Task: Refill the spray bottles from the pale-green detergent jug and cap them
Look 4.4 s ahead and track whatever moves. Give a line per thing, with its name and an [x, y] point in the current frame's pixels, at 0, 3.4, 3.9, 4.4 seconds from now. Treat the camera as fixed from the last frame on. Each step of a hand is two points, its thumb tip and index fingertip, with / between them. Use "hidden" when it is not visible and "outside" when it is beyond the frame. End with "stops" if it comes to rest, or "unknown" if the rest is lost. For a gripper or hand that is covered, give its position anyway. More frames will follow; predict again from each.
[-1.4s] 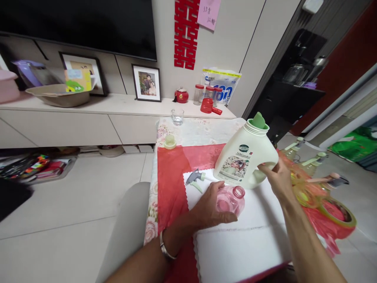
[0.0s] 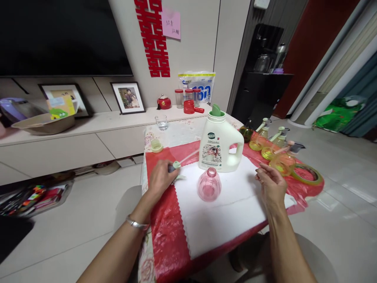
grey and green trigger spray head: [174, 167] [213, 164] [214, 164] [217, 167]
right hand: [258, 169]/[260, 165] [206, 174]/[211, 160] [206, 174]/[209, 173] [212, 177]/[215, 172]

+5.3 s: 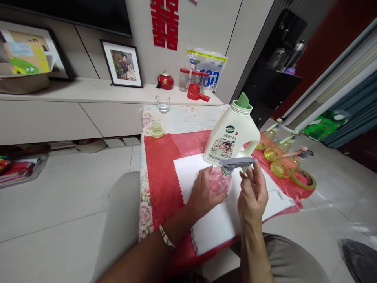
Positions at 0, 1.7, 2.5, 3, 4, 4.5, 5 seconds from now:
clear pink spray bottle: [219, 181] [222, 184] [274, 175] stops
grey and green trigger spray head: [236, 164] [229, 169] [299, 158] [293, 161] [297, 159] stops
left hand: [224, 196]/[213, 168] [222, 191]/[217, 169] [219, 199]/[222, 178] [218, 198]/[223, 180] [215, 192]/[223, 182] [206, 185]/[215, 178] [200, 178]/[207, 174]
right hand: [245, 180]/[257, 165] [214, 184]/[227, 165] [272, 169]/[283, 166] [271, 169]/[283, 166] unknown

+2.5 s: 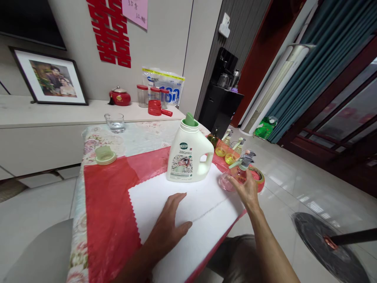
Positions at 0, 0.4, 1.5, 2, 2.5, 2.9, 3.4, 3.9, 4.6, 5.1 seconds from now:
left hand: [184, 221]/[186, 196] [184, 221]/[188, 199] [179, 215]/[186, 202] [167, 211]/[176, 200] [158, 206]/[167, 198] [157, 201]/[155, 186] [151, 212]/[153, 183] [149, 214]/[155, 184] [152, 212]/[157, 184] [151, 212]/[158, 184]

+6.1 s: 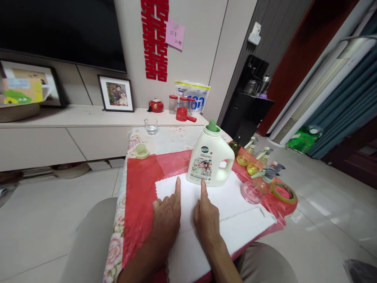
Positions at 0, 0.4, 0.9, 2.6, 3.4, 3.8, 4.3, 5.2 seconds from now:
clear pink spray bottle: [254, 189] [254, 189] [252, 190] [199, 204] [203, 205] [204, 206] [206, 206] [188, 192]
grey and green trigger spray head: [268, 175] [268, 175] [267, 174] [210, 184] [212, 181] [213, 182] [243, 159] [204, 185]
left hand: [171, 206]/[176, 182] [192, 202]/[201, 194] [191, 197]/[201, 193] [205, 219]/[198, 187] [207, 223]/[199, 188] [209, 225]/[200, 187] [208, 226]/[202, 190] [193, 199]/[176, 174]
right hand: [203, 203]/[204, 181] [250, 191]/[256, 186] [261, 176]/[265, 176] [197, 192]/[204, 172] [207, 192]/[204, 183] [206, 194]/[205, 180] [232, 161]/[236, 154] [205, 187]/[207, 181]

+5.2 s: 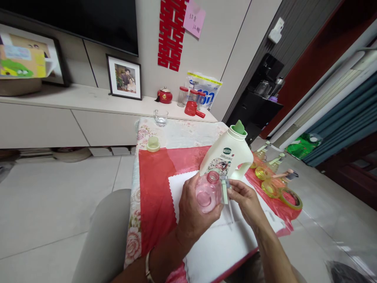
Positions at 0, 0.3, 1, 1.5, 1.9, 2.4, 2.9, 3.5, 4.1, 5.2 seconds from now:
clear pink spray bottle: [208, 193] [189, 175] [224, 184] [256, 190] [281, 164] [270, 141] [265, 136] [263, 134] [263, 132] [263, 129]
grey and green trigger spray head: [225, 187] [206, 188] [189, 189] stops
left hand: [214, 200]/[199, 173] [199, 181]/[177, 160] [237, 196]/[215, 168] [242, 194]/[237, 178] [226, 202]/[231, 188] [224, 203]/[231, 193] [223, 205]/[231, 196] [223, 206]/[232, 198] stops
right hand: [227, 190]/[224, 182] [207, 191]/[207, 188] [241, 214]/[241, 177] [251, 205]/[266, 175] [269, 175]/[287, 147] [262, 152]/[271, 125] [261, 148]/[265, 120] [263, 146]/[262, 117] [264, 144]/[261, 116] [265, 139]/[258, 113]

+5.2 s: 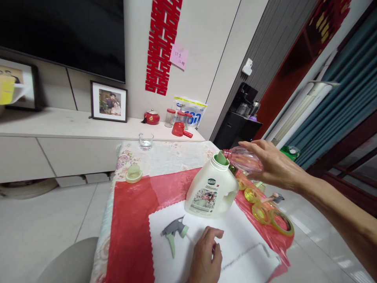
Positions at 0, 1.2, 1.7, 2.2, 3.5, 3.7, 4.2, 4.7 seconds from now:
clear pink spray bottle: [244, 160] [245, 158] [244, 157] [245, 155] [245, 155] [245, 153] stops
right hand: [247, 169]/[238, 144] [250, 167]/[239, 143] [251, 166]/[239, 141] [253, 165]/[240, 140] [255, 162]/[240, 139] [255, 162]/[239, 140] [258, 159]/[238, 140] [257, 155]/[237, 140]

